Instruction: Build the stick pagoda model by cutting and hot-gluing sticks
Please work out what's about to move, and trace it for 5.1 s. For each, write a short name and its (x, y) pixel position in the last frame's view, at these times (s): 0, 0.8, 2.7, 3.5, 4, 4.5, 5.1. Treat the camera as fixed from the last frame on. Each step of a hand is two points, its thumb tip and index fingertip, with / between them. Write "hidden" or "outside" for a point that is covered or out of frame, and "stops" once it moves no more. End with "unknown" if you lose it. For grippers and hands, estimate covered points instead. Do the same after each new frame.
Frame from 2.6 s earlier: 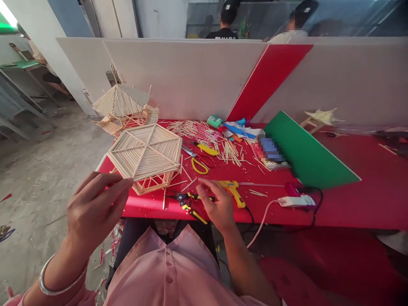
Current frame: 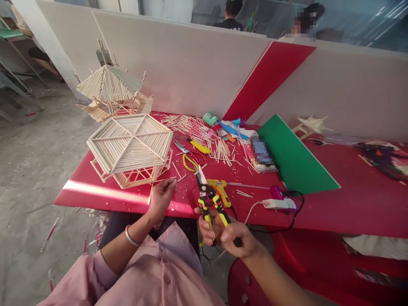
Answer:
yellow hot glue gun: (219, 188) (219, 188) hidden (157, 159) (159, 158) (174, 158) (192, 159)
black and yellow cutting pliers: (209, 201) (189, 201) (182, 198) stops
thin wooden stick: (175, 182) (153, 200) (110, 140) (104, 139) (112, 140) (125, 155) (143, 164)
left hand: (176, 182)/(178, 184) (160, 202)/(162, 205) (109, 151)/(113, 152) (104, 149)/(107, 150) (109, 151)/(113, 152) (119, 153)/(126, 155) (133, 160)/(135, 166)
right hand: (223, 238)/(198, 218) (196, 217)/(198, 195) unknown

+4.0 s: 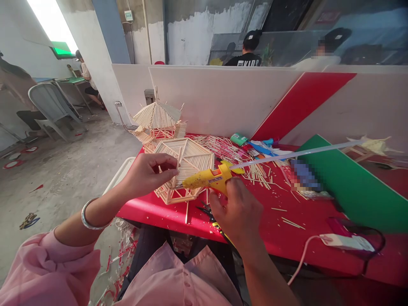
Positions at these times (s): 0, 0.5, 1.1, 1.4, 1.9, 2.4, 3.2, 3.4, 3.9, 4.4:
yellow hot glue gun: (214, 178) (232, 179) (254, 182) (262, 184) (269, 187) (270, 187) (259, 188) (264, 191) (257, 209) (268, 216)
thin wooden stick: (179, 162) (188, 174) (202, 183) (205, 183) (204, 183) (205, 183) (197, 185) (197, 185) hidden hidden
left hand: (176, 170)/(177, 171) (183, 173)/(187, 174) (192, 179)/(193, 185) (194, 181)/(193, 187) (193, 182)/(192, 189) (192, 183)/(194, 190) (178, 194)/(181, 184) (177, 200)/(185, 194) (216, 228)/(211, 237) (233, 218)/(235, 218)
right hand: (215, 189)/(218, 185) (232, 190)/(234, 186) (253, 191)/(252, 190) (259, 191)/(258, 187) (265, 194)/(265, 192) (264, 196)/(263, 191) (238, 192)/(255, 187) (239, 194)/(256, 194) (253, 214)/(263, 214) (245, 163)/(245, 164)

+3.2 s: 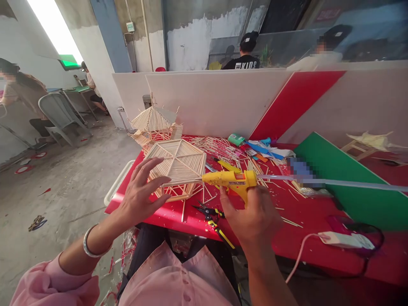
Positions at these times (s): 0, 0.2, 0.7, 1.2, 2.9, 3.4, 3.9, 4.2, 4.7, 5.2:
yellow hot glue gun: (235, 181) (239, 184) (250, 206) (257, 213) stops
long thin wooden stick: hidden hidden hidden hidden (260, 200) (218, 194) (219, 188) (218, 200) (212, 207) (215, 212)
left hand: (169, 191)/(171, 181) (167, 196)/(173, 189) (209, 226)/(205, 234) (224, 215)/(227, 215) (261, 213)/(257, 221) (219, 206)/(216, 215) (216, 213)/(215, 222) (216, 218)/(215, 228) (213, 218)/(213, 219) (214, 224)/(214, 224)
right hand: (225, 188)/(241, 183) (227, 191)/(244, 190) (249, 212)/(259, 213) (241, 163)/(241, 164) (260, 197)/(254, 195) unknown

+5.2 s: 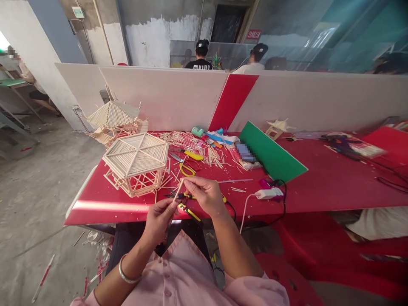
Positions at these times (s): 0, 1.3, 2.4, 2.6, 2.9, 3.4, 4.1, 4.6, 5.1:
black and yellow cutting pliers: (185, 202) (181, 200) (169, 191) stops
long thin wooden stick: (178, 192) (171, 192) (141, 171) (143, 171) stops
left hand: (178, 202)/(180, 203) (161, 204)/(167, 201) (112, 176)/(123, 174) (110, 174)/(124, 173) (112, 173)/(128, 172) (113, 173)/(130, 172) (116, 174)/(131, 172) (124, 172)/(130, 176) (124, 172)/(129, 176)
right hand: (185, 181)/(179, 179) (187, 202)/(182, 202) (217, 193)/(217, 188) (193, 204)/(198, 192) (185, 208)/(188, 194) (177, 178)/(166, 159) (175, 179)/(163, 161) stops

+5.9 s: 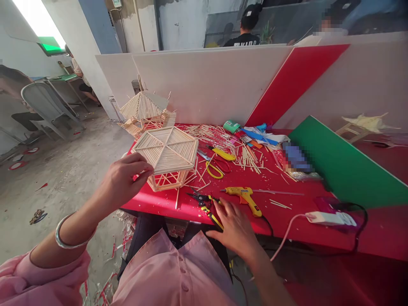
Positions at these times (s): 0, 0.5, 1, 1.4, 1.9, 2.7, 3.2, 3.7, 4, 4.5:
black and yellow cutting pliers: (205, 203) (210, 210) (207, 219) (233, 225) (234, 218) (234, 222) (233, 223) (233, 217) (233, 217) (237, 219)
long thin wooden stick: (172, 171) (171, 169) (204, 182) (244, 194) (235, 188) (223, 188) stops
left hand: (150, 170)/(154, 175) (147, 170)/(153, 174) (183, 192)/(185, 194) (221, 201)/(222, 206) (218, 199)/(216, 208) (211, 196)/(211, 203) (210, 197)/(210, 204) (212, 200)/(208, 209) (214, 202)/(209, 211) (216, 199)/(208, 209)
right hand: (210, 223)/(212, 200) (220, 233)/(213, 204) (209, 241)/(207, 205) (236, 249)/(233, 210) (240, 244)/(232, 206) (243, 254)/(220, 220) (241, 254)/(220, 216) (237, 240)/(230, 205) (237, 241)/(228, 205) (241, 245)/(227, 208)

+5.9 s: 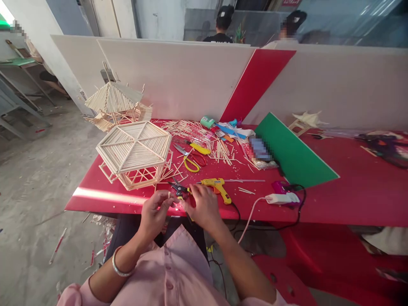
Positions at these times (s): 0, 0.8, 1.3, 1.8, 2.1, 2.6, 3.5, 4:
yellow-handled scissors: (189, 160) (204, 146) (206, 204) (200, 215) (187, 216) (187, 215) (185, 184) (184, 163)
long thin wooden stick: (174, 199) (177, 182) (180, 193) (172, 201) (159, 207) (140, 214) (139, 169) (142, 148)
left hand: (172, 196)/(172, 197) (178, 183)/(181, 182) (182, 193)/(189, 191) (174, 203)/(179, 211) (158, 209)/(165, 211) (146, 213)/(150, 214) (129, 173)/(136, 173) (135, 148)/(134, 148)
right hand: (185, 195)/(190, 181) (206, 150)/(208, 138) (200, 208)/(199, 185) (192, 222)/(192, 199) (179, 225)/(181, 198) (180, 207)/(183, 190) (149, 172)/(146, 168) (223, 185)/(222, 181)

